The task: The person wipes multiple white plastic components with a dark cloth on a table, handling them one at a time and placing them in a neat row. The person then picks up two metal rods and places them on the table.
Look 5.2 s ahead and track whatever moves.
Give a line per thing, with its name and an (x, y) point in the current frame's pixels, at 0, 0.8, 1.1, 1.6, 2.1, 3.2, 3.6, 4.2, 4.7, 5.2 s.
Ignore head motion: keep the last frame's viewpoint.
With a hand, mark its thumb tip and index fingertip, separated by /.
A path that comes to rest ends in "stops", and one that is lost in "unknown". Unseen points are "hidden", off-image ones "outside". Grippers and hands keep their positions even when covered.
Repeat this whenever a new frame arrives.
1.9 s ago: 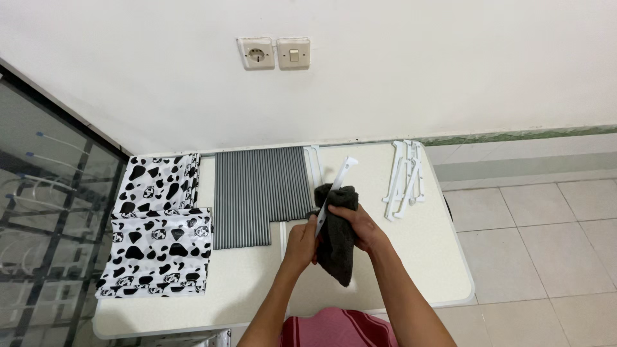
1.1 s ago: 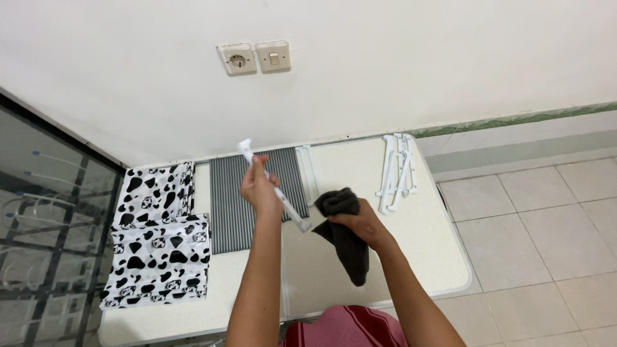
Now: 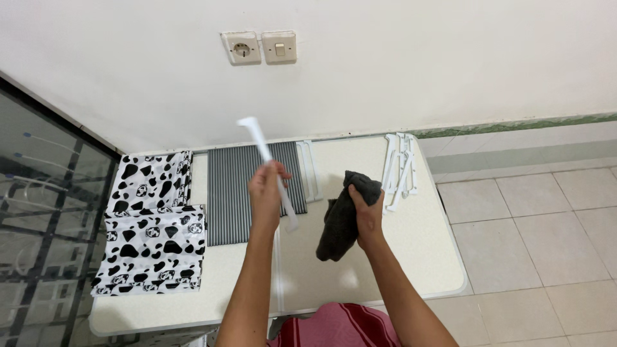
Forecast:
dark gray cloth: (345, 217) (304, 199) (298, 224) (278, 242) (278, 240) (417, 272) (396, 217) (336, 169) (352, 175) (330, 174)
white plastic bracket: (270, 170) (314, 207) (304, 213) (335, 169) (325, 165) (321, 155) stops
white plastic bracket: (389, 179) (389, 179) (389, 179) (389, 179) (389, 179) (385, 178) (364, 174) (326, 191) (320, 166) (325, 171)
left hand: (274, 167)/(284, 173) (318, 197)/(316, 203) (295, 200)/(305, 209) (258, 221)/(274, 224) (261, 221)/(277, 224) (383, 200)/(375, 204) (353, 193)/(353, 196) (323, 200)/(328, 209) (304, 188)/(309, 191) (310, 183)/(317, 192)
right hand: (353, 187)/(360, 185) (317, 231)/(317, 229) (311, 228)/(311, 226) (336, 182)/(342, 182) (329, 178)/(334, 179) (449, 266)/(427, 255) (430, 212)/(406, 202) (358, 150)/(345, 154) (360, 159)/(364, 149) (331, 182)/(328, 156)

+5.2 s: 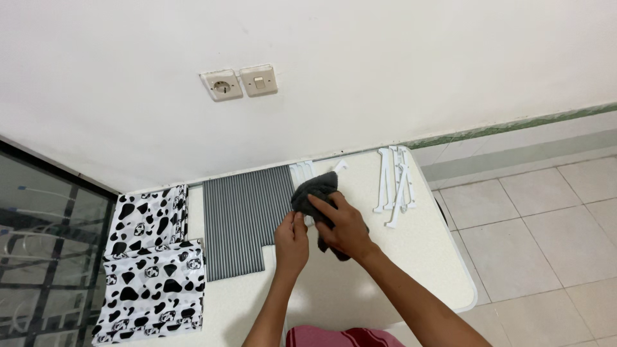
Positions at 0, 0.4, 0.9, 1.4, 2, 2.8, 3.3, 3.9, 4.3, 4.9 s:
dark gray cloth: (320, 204) (348, 192) (319, 226) (338, 237) (331, 231) (370, 206) (324, 199) (366, 189) (365, 181) (355, 193)
white plastic bracket: (316, 200) (315, 199) (307, 186) (268, 197) (278, 196) (286, 186) (299, 199) (300, 190) (328, 212) (327, 208)
left hand: (302, 214)/(310, 222) (294, 221)/(303, 228) (292, 216)/(303, 215) (291, 207)/(293, 207) (309, 213)/(316, 216) (259, 199)/(264, 194) (290, 203)/(294, 196) (265, 212)/(272, 205) (307, 236)/(316, 240) (312, 234)/(323, 244)
right hand: (322, 212)/(316, 187) (351, 185)/(350, 163) (319, 234)/(306, 209) (332, 233)/(324, 210) (316, 224)/(319, 207) (370, 190)/(376, 173) (322, 199)/(320, 173) (382, 163)/(365, 164) (370, 159)/(370, 153) (349, 169)/(359, 154)

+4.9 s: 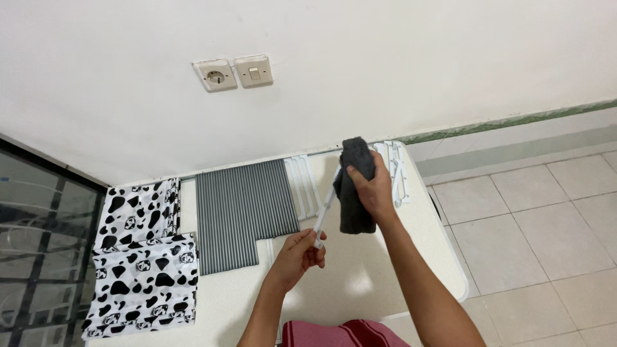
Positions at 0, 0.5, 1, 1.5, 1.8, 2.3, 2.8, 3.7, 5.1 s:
dark gray cloth: (356, 188) (344, 197) (344, 240) (336, 241) (306, 261) (278, 282) (282, 291) (300, 278) (292, 286)
white plastic bracket: (328, 202) (325, 184) (311, 167) (302, 170) (295, 187) (340, 183) (333, 184) (327, 182) (332, 178)
left hand: (312, 228)/(324, 238) (316, 217)/(327, 226) (297, 207)/(308, 211) (303, 214)/(317, 215) (287, 226)/(299, 232) (262, 238)/(275, 253) (257, 259)/(274, 270) (273, 249)/(291, 258) (265, 259)/(284, 269)
right hand: (350, 164)/(361, 148) (337, 177)/(343, 160) (325, 229)/(321, 217) (325, 221)/(337, 208) (314, 220)/(305, 218) (333, 191)/(342, 197) (332, 195)/(340, 194) (333, 196)/(332, 183) (338, 190)/(342, 189)

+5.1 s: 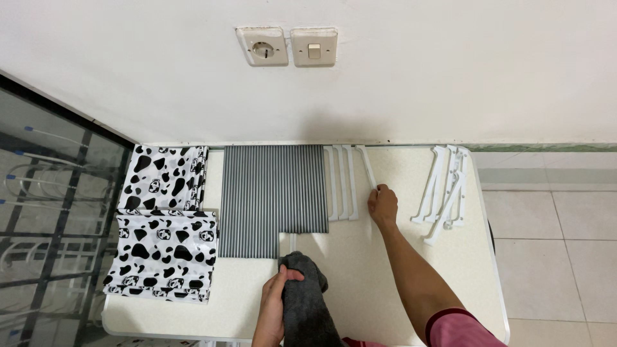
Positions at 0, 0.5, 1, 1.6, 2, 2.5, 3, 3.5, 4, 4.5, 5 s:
dark gray cloth: (307, 301) (306, 301) (306, 302) (377, 260) (486, 318) (446, 259) (339, 242) (325, 207) (302, 198) (306, 201) (271, 210)
white plastic bracket: (370, 177) (366, 179) (366, 181) (358, 172) stops
white plastic bracket: (444, 180) (444, 180) (444, 180) (444, 180) (434, 182) (404, 191) (339, 191) (294, 223) (276, 228) (283, 223) (271, 191)
left hand: (281, 265)/(301, 279) (280, 267)/(300, 279) (279, 268)/(300, 282) (369, 228)/(385, 232) (425, 213)/(412, 206) (391, 226)/(392, 211) (318, 237)/(325, 248) (275, 254)/(284, 254) (252, 247)/(262, 252) (252, 243)/(245, 266) (248, 223)/(249, 249)
right hand: (374, 191)/(378, 190) (368, 193)/(372, 188) (367, 193)/(371, 188) (377, 246)/(381, 220) (512, 311)/(497, 300) (476, 250)/(470, 238) (336, 242)/(325, 215) (328, 182)/(335, 165) (315, 177)/(318, 169) (339, 173)/(319, 173) (270, 197)/(283, 187)

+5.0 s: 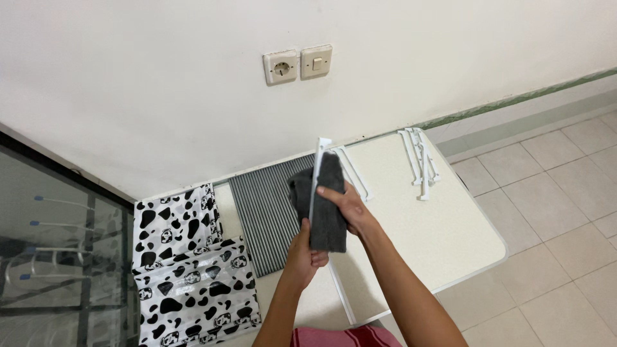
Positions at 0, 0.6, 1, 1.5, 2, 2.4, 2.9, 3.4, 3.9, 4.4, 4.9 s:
dark gray cloth: (322, 202) (334, 201) (347, 195) (379, 181) (382, 187) (386, 184) (398, 191) (406, 178) (399, 175) (396, 183) (369, 211)
white plastic bracket: (314, 188) (342, 174) (363, 161) (402, 159) (412, 142) (427, 136) (425, 161) (394, 180) (434, 169) (430, 136) (464, 130)
left hand: (304, 221)/(314, 243) (331, 226)/(334, 240) (346, 214)/(354, 235) (370, 209)/(380, 225) (386, 205)/(400, 222) (385, 209)/(388, 215) (390, 209)/(387, 222) (325, 178)/(325, 183) (385, 213)/(387, 220) (371, 194)/(377, 198) (359, 203)/(373, 212)
right hand: (322, 188)/(322, 183) (335, 184)/(333, 181) (347, 190)/(345, 183) (383, 162)/(380, 164) (386, 178)/(379, 173) (392, 166)/(390, 168) (395, 189)/(387, 179) (403, 165)/(398, 164) (406, 155)/(401, 153) (409, 154)/(403, 158) (409, 158)/(398, 164)

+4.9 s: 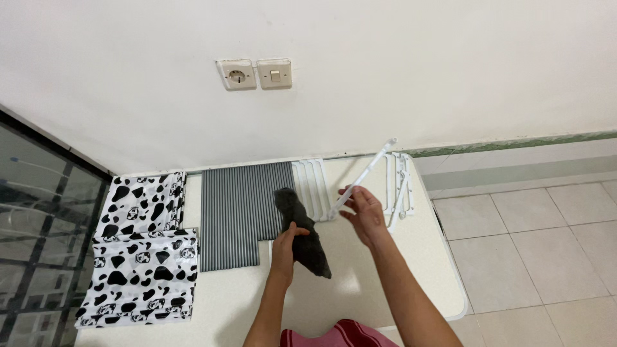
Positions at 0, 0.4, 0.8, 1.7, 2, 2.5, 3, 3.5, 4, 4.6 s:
dark gray cloth: (303, 233) (288, 244) (298, 260) (306, 258) (308, 255) (316, 220) (346, 226) (330, 224) (335, 216) (325, 240)
white plastic bracket: (362, 177) (346, 189) (333, 180) stops
white plastic bracket: (399, 200) (399, 200) (399, 200) (400, 192) (399, 197) (298, 214) (326, 215) (308, 217) (309, 231) (300, 229)
left hand: (293, 223)/(308, 235) (279, 238)/(295, 249) (292, 255)/(306, 266) (301, 254)/(312, 264) (302, 251)/(313, 259) (318, 220)/(318, 237) (334, 221)/(330, 237) (305, 226)/(315, 224) (302, 228)/(319, 225) (294, 227)/(304, 223)
right hand: (353, 189)/(343, 192) (350, 200)/(356, 206) (341, 200)/(347, 200) (385, 215)/(404, 218) (387, 225)/(394, 229) (322, 242)/(321, 239) (349, 201)/(341, 200) (318, 213)/(319, 187) (324, 216)/(315, 192) (316, 242)/(302, 215)

